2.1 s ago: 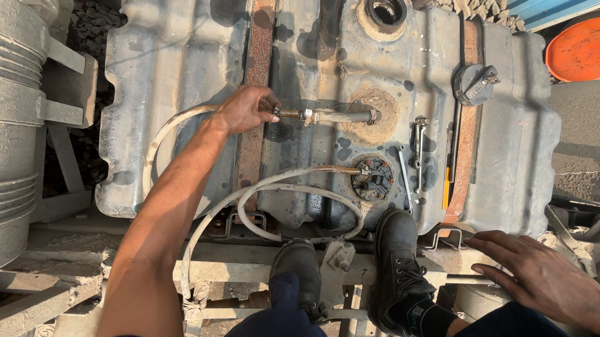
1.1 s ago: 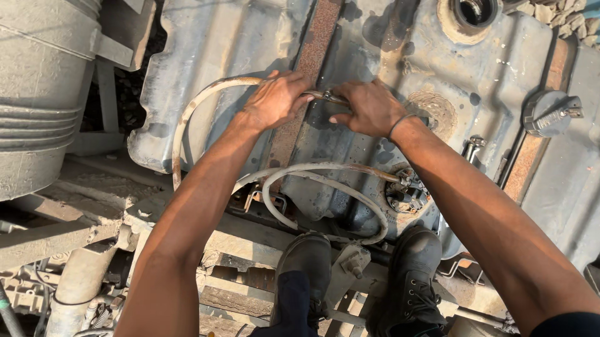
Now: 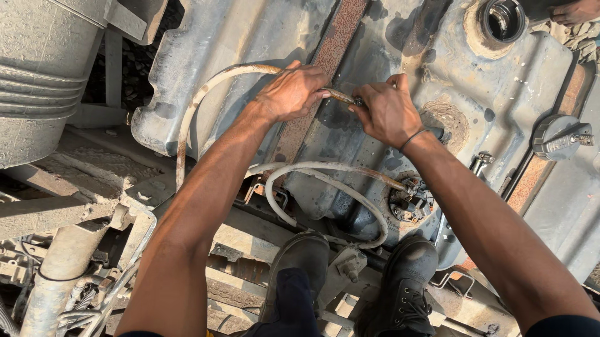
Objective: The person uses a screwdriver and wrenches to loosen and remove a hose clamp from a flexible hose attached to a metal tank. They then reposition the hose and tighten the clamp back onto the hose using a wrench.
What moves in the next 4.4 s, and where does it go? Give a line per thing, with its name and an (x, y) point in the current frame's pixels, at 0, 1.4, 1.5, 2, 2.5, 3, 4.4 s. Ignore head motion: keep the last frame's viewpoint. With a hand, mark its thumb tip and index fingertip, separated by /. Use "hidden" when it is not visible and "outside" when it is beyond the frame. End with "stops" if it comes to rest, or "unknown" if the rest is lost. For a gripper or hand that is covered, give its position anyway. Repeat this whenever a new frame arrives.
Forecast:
beige rust-stained flexible hose: (200, 95) (197, 94) (198, 94) (223, 81) (242, 82) (250, 89) (203, 90)
small metal hose clamp: (358, 101) (366, 104) (362, 105) (366, 108) (363, 107) (369, 114) (366, 106)
silver ring wrench: (441, 227) (441, 227) (441, 227) (441, 227) (441, 227) (463, 220) (405, 94)
left hand: (327, 97)/(322, 93) (343, 112)/(343, 98) (351, 119)/(357, 98) (365, 121)/(364, 108) (360, 118)/(367, 110) (365, 120)/(364, 107) (360, 106)/(360, 100)
right hand: (349, 110)/(356, 98) (401, 93)/(394, 86) (416, 107)/(411, 100) (476, 213)/(478, 209) (461, 233)/(465, 230) (448, 221)/(457, 222) (398, 95)/(405, 87)

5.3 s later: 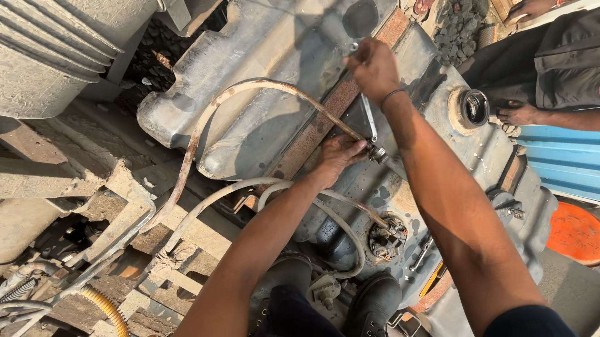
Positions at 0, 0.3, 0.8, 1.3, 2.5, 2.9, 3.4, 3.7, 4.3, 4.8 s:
silver ring wrench: (364, 96) (420, 144) (368, 182) (358, 98) (408, 176) (411, 173) (405, 173) (392, 179) (338, 141) (403, 107)
left hand: (361, 145)/(362, 141) (364, 144)/(367, 141) (370, 145)/(372, 141) (365, 146)/(368, 141) (380, 157)/(373, 137) (383, 158)/(371, 135) (381, 155)/(369, 136) (372, 155)/(368, 136) (358, 151)/(364, 140) (368, 147)/(362, 135)
right hand: (349, 62)/(354, 62) (443, 134)/(452, 137) (354, 229)/(351, 216) (329, 61)/(340, 63) (417, 201)/(426, 205) (423, 193)/(430, 193) (416, 195)/(421, 198) (398, 196)/(401, 191) (300, 157)/(314, 152) (418, 74)/(420, 86)

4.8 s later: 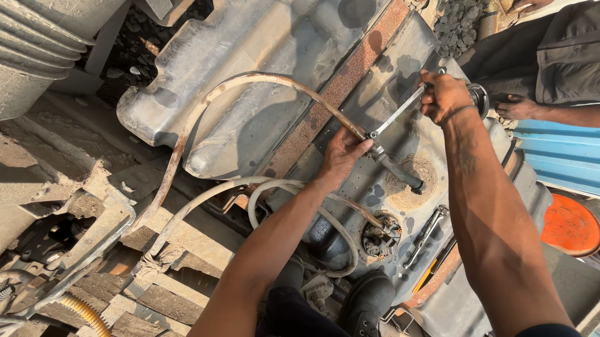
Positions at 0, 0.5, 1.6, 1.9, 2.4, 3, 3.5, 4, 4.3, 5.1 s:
beige rust-stained flexible hose: (204, 101) (212, 98) (200, 99) (197, 99) (208, 103) (218, 82) (212, 86) (236, 86) (231, 82) (201, 81)
small metal hose clamp: (371, 143) (374, 148) (368, 146) (366, 145) (361, 152) (349, 149) (353, 150) (351, 148) (346, 146) (353, 144)
silver ring wrench: (407, 104) (413, 153) (421, 120) (405, 107) (406, 117) (375, 170) (411, 124) (399, 119) (402, 163) (396, 97)
left hand: (370, 144)/(364, 132) (373, 148)/(368, 136) (364, 142)/(362, 134) (361, 143)/(360, 136) (335, 117)/(351, 135) (315, 116)/(340, 135) (319, 117)/(341, 135) (320, 115)/(341, 135) (315, 113)/(336, 133) (318, 108)/(340, 129)
right hand: (424, 71)/(426, 83) (430, 149)/(428, 158) (384, 135)/(391, 129) (377, 130)/(383, 124) (381, 140)/(393, 126) (376, 164)/(382, 156) (374, 139)/(388, 133) (380, 140)/(389, 126) (376, 148)/(383, 145) (370, 129)/(383, 114)

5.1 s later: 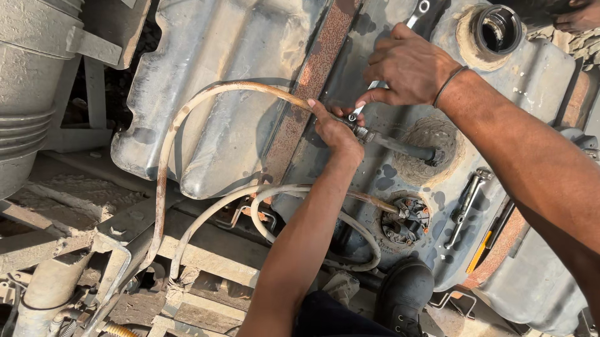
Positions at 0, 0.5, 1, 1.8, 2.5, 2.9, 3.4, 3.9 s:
beige rust-stained flexible hose: (184, 112) (189, 112) (196, 112) (183, 112) (191, 109) (199, 114) (187, 111) (187, 114)
silver ring wrench: (387, 63) (366, 66) (416, 114) (415, 106) (408, 100) (399, 140) (422, 130) (399, 89)
right hand: (365, 108)/(379, 85) (359, 106)/(365, 76) (375, 117)/(403, 119) (377, 120)/(400, 114) (399, 113)/(417, 102) (388, 139)/(413, 156) (402, 127)/(423, 144) (387, 107)/(421, 86)

